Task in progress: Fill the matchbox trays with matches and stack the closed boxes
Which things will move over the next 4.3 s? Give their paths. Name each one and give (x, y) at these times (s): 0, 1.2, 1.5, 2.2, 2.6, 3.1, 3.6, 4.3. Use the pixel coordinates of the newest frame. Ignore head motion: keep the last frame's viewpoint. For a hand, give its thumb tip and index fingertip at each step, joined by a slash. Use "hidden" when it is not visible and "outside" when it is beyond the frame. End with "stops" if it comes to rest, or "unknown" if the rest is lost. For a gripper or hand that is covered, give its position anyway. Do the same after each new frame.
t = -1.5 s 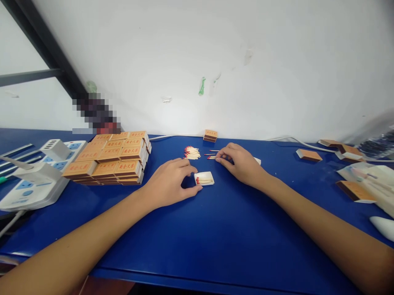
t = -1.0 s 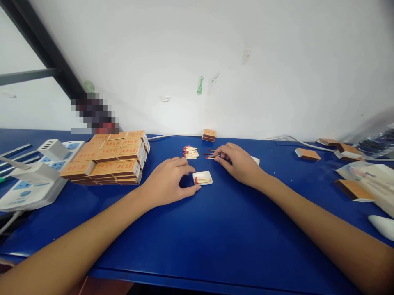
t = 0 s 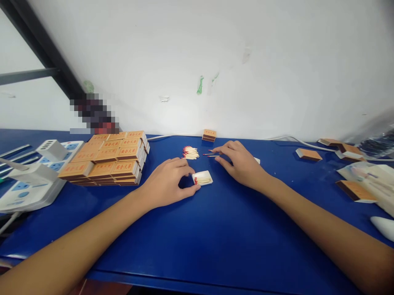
white matchbox tray with matches: (203, 178) (203, 179) (204, 181) (206, 186) (206, 186) (200, 184) (189, 169) (190, 170)
red-tipped match: (211, 155) (203, 177) hidden hidden hidden hidden hidden hidden
left hand: (199, 185)/(195, 178) (199, 187)/(195, 180) (200, 188)/(196, 180) (202, 195)/(197, 186) (200, 194)/(197, 185) (194, 190)/(190, 186) (184, 174)/(180, 173) (185, 175)/(181, 175)
right hand: (217, 157)/(212, 153) (207, 172)/(208, 175) (217, 152)/(216, 149) (191, 158)/(191, 159) (191, 158)/(192, 160) (190, 158)/(191, 161) (196, 163)/(196, 167) (195, 158)/(189, 157)

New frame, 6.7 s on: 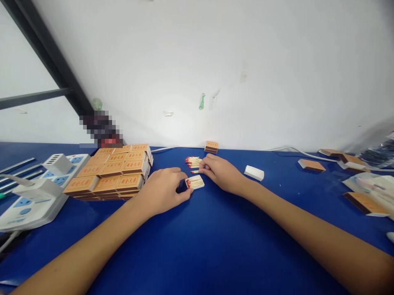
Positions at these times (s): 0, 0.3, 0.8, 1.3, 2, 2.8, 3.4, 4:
right hand: (200, 169)/(202, 171) (201, 171)/(202, 173) (201, 175)/(201, 179) (201, 169)/(197, 168) (198, 174)/(199, 177) (201, 168)/(202, 170) (203, 167)/(199, 164) (201, 169)/(201, 170)

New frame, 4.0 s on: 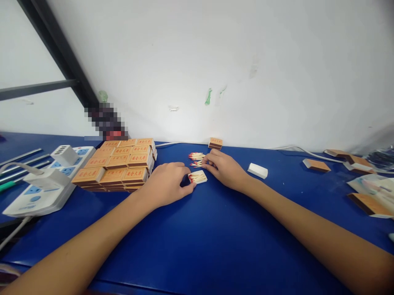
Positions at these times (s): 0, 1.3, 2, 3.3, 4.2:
right hand: (204, 165)/(204, 165) (205, 172)/(206, 174) (207, 165)/(207, 167) (206, 166)/(206, 170) (208, 163)/(209, 165)

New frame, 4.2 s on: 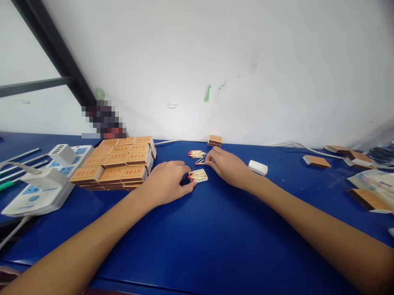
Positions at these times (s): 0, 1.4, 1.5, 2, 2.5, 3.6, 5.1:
red-tipped match: hidden (199, 187) (210, 196) stops
right hand: (208, 160)/(208, 163) (202, 169)/(202, 174) (204, 163)/(202, 166) (201, 161)/(201, 161) (202, 160)/(202, 163) (202, 159)/(199, 159) (220, 183)/(220, 183)

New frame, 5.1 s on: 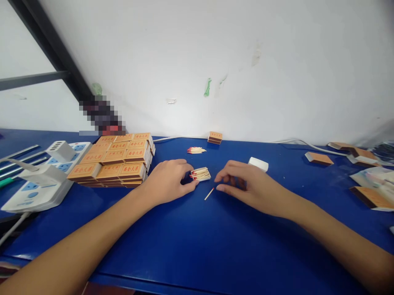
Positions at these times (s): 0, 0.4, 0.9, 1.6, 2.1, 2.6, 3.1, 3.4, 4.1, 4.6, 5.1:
white matchbox tray with matches: (201, 175) (203, 175) (207, 179) (207, 180) (210, 180) stops
red-tipped match: (209, 193) (215, 186) (208, 179) hidden hidden hidden hidden hidden hidden hidden hidden
left hand: (197, 181)/(195, 177) (199, 182)/(197, 176) (203, 187)/(200, 181) (198, 180)/(196, 185) (201, 181)/(202, 182) (202, 180)/(205, 182) (204, 184)/(208, 180) (204, 185)/(209, 179) (204, 186)/(206, 172) (206, 184)/(208, 180) (208, 185)/(210, 171)
right hand: (220, 181)/(220, 181) (217, 182)/(218, 188) (214, 176)/(213, 177) (219, 179)/(217, 181) (218, 181)/(217, 183) (217, 185)/(213, 176) (216, 185)/(212, 178) (217, 184)/(215, 178) (216, 185)/(213, 178) (218, 185)/(212, 184) (251, 160)/(255, 154)

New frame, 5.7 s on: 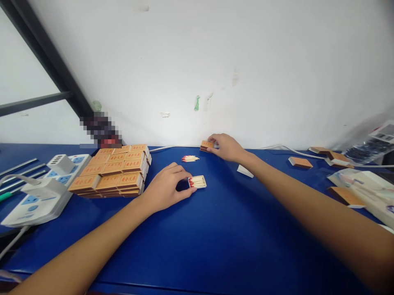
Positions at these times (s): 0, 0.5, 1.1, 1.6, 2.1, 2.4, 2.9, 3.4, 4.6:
orange matchbox sleeve: (207, 144) (218, 181) (218, 180) (218, 182) (210, 199) (212, 207) (214, 196) (96, 186) (109, 180)
left hand: (196, 188)/(194, 182) (197, 187)/(197, 179) (196, 190)/(198, 179) (199, 191)/(200, 179) (204, 222)/(205, 191) (207, 232)/(198, 205) (208, 212)/(204, 193) (118, 189)/(117, 179) (203, 167)/(204, 163)
right hand: (208, 148)/(208, 142) (222, 188)/(216, 179) (222, 187)/(218, 176) (221, 190)/(218, 180) (217, 210)/(212, 193) (219, 220)/(212, 200) (220, 206)/(215, 192) (228, 191)/(221, 183) (246, 176)/(247, 172)

